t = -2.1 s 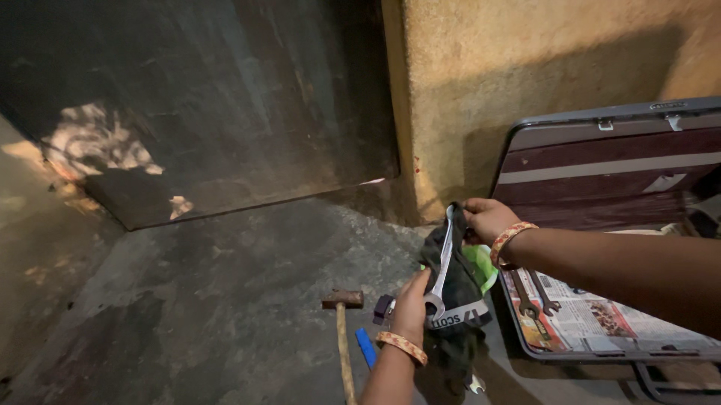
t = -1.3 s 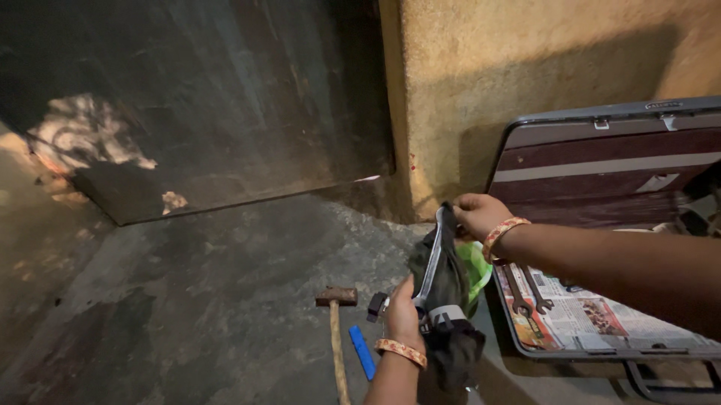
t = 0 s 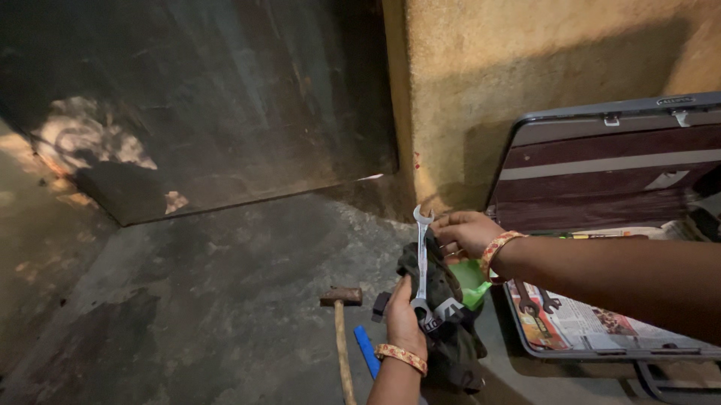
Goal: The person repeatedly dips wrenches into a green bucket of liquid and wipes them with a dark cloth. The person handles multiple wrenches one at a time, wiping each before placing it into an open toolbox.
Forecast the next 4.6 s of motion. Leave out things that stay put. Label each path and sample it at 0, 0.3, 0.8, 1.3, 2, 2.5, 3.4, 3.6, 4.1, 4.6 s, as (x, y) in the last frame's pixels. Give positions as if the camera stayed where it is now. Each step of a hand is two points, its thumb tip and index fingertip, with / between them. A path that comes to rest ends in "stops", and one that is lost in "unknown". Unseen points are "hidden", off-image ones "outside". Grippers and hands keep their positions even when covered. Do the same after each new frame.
silver open-end wrench: (422, 263) (426, 263) (449, 251) (448, 252) (465, 242) (451, 254) (440, 286) (440, 288) (441, 282) (458, 259)
dark cloth with grey band: (446, 311) (445, 310) (444, 314) (443, 311) (446, 311) (440, 316) (435, 331) (436, 342) (442, 349) (417, 348)
left hand: (404, 274)/(417, 265) (411, 275)/(421, 268) (438, 279)/(435, 269) (423, 281)/(418, 278) (435, 286)/(420, 271) (408, 271)/(410, 264) (407, 262)/(418, 256) (411, 266)/(423, 269) (427, 302)/(421, 290) (457, 294)/(452, 286)
right hand: (437, 235)/(433, 232) (429, 230)/(430, 234) (447, 223)/(448, 227) (454, 229)/(457, 234) (460, 227)/(461, 233) (456, 235)/(456, 241) (432, 281)/(431, 285) (432, 279)/(429, 284) (435, 273)/(429, 275) (458, 239)/(447, 238)

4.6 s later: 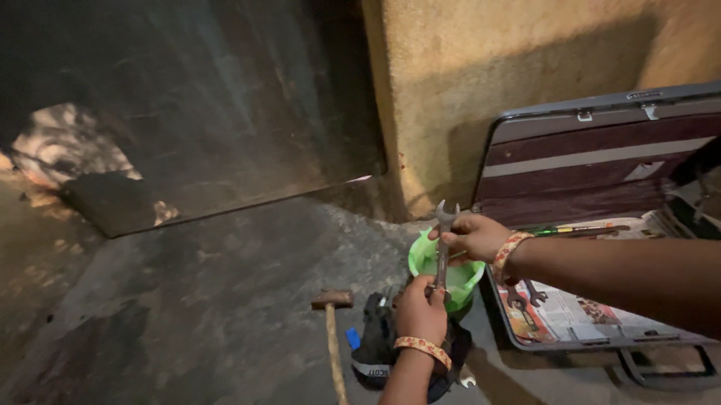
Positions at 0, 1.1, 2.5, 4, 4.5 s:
silver open-end wrench: (443, 256) (531, 272) (508, 279) (522, 283) (506, 264)
left hand: (443, 290)/(438, 283) (546, 298)/(541, 296) (542, 298)/(520, 278) (549, 300)/(522, 268) (534, 274)/(523, 254)
right hand: (442, 237)/(432, 236) (540, 273)/(531, 260) (518, 286)/(505, 270) (518, 269)/(511, 271) (504, 247)/(500, 249)

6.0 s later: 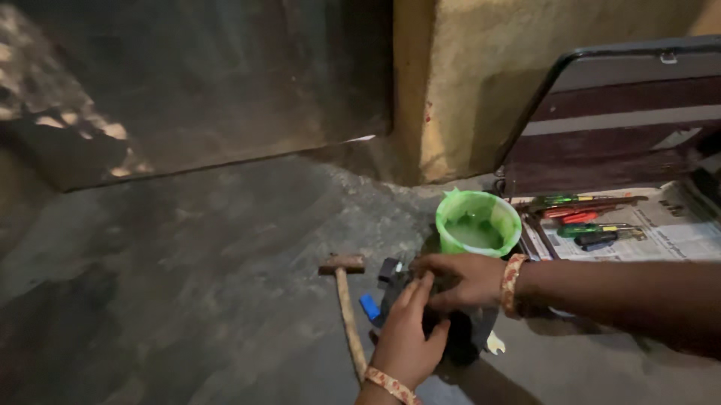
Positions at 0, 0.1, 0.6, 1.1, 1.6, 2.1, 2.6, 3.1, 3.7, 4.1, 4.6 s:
dark cloth with grey band: (442, 321) (442, 321) (442, 321) (442, 321) (448, 317) (453, 318) (452, 296) (451, 349) (443, 345) stops
rusty brown wrench: hidden hidden hidden hidden hidden hidden hidden (452, 300) (448, 301) (441, 285) (450, 244)
left hand: (445, 322)/(427, 273) (448, 329)/(427, 275) (463, 323)/(445, 263) (465, 298)/(445, 258) (463, 318)/(435, 265) (439, 287)/(442, 277) (422, 263)/(421, 247) (451, 317)/(452, 310) (443, 313)/(441, 301) (432, 293)/(422, 272) (458, 292)/(450, 262)
right hand: (432, 305)/(411, 263) (424, 306)/(413, 271) (452, 300)/(438, 252) (462, 288)/(453, 258) (465, 299)/(462, 285) (469, 289)/(468, 274) (485, 269)/(484, 268) (486, 308)/(475, 310) (468, 313)/(467, 310) (454, 301)/(466, 291) (460, 263)/(470, 257)

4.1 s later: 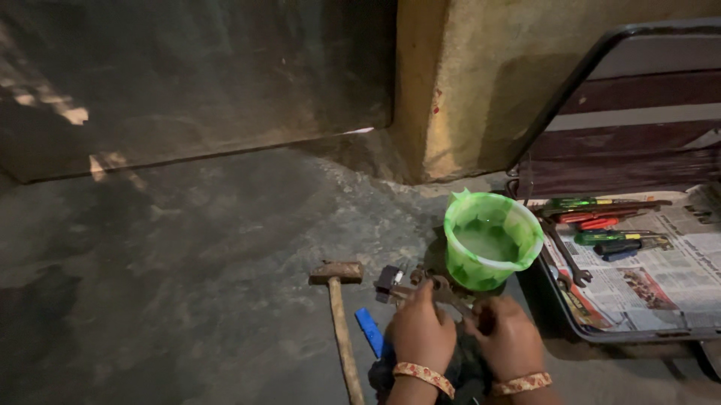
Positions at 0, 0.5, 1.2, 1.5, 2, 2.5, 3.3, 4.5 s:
rusty brown wrench: (457, 306) (476, 260) (506, 224) (495, 222) (482, 217) (472, 214) (477, 215) hidden
left hand: (442, 310)/(429, 284) (474, 311)/(465, 275) (474, 322)/(480, 268) (474, 322)/(481, 272) (472, 218)/(467, 215) (464, 219)/(459, 224) (455, 228)/(457, 234) (444, 214)/(453, 212)
right hand: (466, 319)/(479, 307) (479, 278)/(489, 270) (501, 230)/(506, 220) (483, 235)/(490, 225) (480, 231)/(481, 223) (470, 240)/(474, 237) (478, 231)/(481, 219) (479, 212)/(487, 211)

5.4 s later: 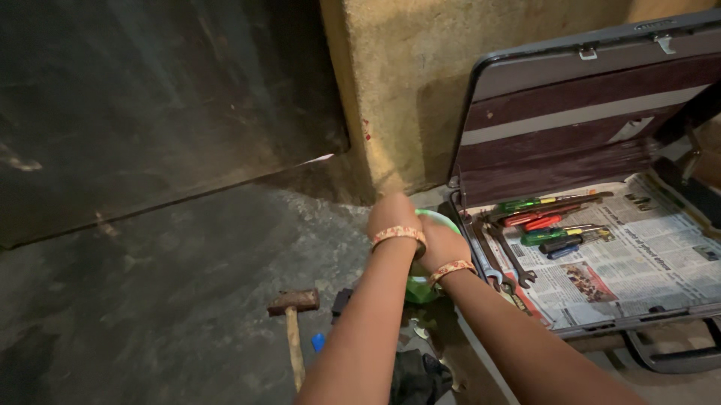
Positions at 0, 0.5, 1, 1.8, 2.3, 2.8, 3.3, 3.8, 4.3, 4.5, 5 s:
dark cloth with grey band: (412, 378) (412, 378) (412, 378) (412, 378) (412, 378) (412, 378) (412, 378) (412, 378) outside outside outside
rusty brown wrench: hidden (401, 237) (405, 236) (394, 217) (417, 218) (408, 235) (412, 224) (393, 236) (393, 298) (386, 310) (396, 323)
left hand: (415, 214)/(406, 215) (395, 232)/(396, 227) (399, 229)/(400, 226) (360, 223)/(346, 207) (411, 262)/(405, 251) (410, 264)/(407, 250) (404, 280)/(400, 252) (411, 340)/(379, 320) (381, 345)/(372, 341) (390, 372)/(362, 344) (360, 323)/(352, 327)
right hand: (413, 239)/(416, 222) (399, 251)/(404, 239) (411, 257)/(420, 252) (423, 222)/(421, 205) (421, 198)/(431, 171) (404, 233)/(402, 222) (415, 205)/(419, 194) (410, 214)/(417, 206) (418, 277)/(422, 273) (421, 293)/(425, 294) (430, 341)/(434, 324)

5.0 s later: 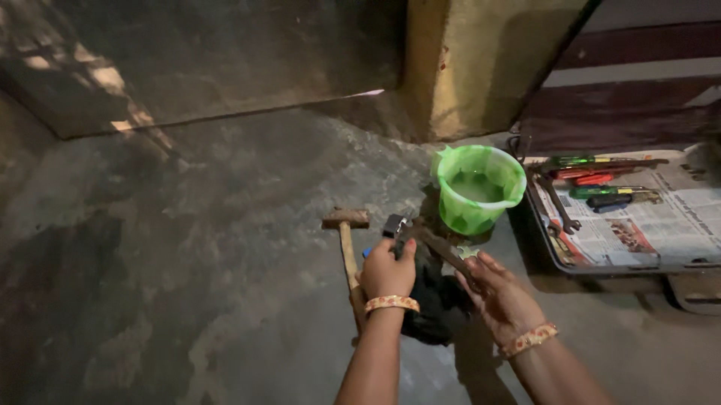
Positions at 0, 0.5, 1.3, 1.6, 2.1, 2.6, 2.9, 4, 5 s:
dark cloth with grey band: (429, 298) (426, 277) (433, 278) (430, 283) (443, 274) (445, 284) (449, 288) (458, 291) (456, 295)
rusty brown wrench: (442, 250) (418, 236) (413, 231) (405, 226) (416, 231) hidden hidden hidden hidden
left hand: (411, 244)/(401, 248) (413, 230)/(413, 226) (408, 225)/(413, 238) (399, 220)/(409, 239) (420, 230)/(423, 232) (445, 257)/(448, 239) (447, 254)/(443, 237) (454, 261)/(443, 252) (437, 243)/(439, 240)
right hand: (476, 267)/(477, 255) (446, 267)/(452, 248) (451, 276)/(453, 257) (458, 255)/(453, 247) (477, 225)/(465, 215) (445, 234)/(456, 220) (453, 227)/(459, 217) (478, 237)/(471, 231) (480, 238)/(477, 240)

